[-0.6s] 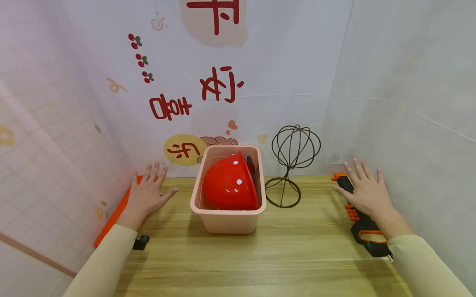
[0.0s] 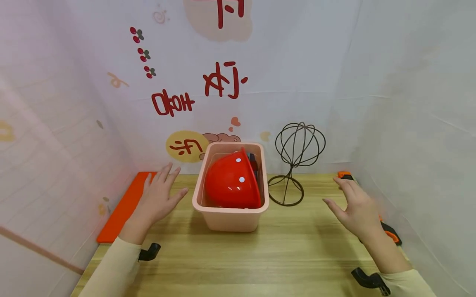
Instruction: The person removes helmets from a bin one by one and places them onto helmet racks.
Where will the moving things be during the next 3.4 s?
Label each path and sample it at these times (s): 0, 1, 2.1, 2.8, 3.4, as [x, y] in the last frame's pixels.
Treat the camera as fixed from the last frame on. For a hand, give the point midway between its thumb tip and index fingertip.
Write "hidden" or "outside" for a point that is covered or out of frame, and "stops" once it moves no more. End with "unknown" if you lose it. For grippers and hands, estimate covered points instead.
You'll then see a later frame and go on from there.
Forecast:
red hard hat: [234, 181] [234, 181] [234, 180] [236, 156] [245, 141]
left hand: [182, 179] [210, 189] stops
right hand: [330, 189] [259, 182] [250, 177] [268, 161] [282, 151]

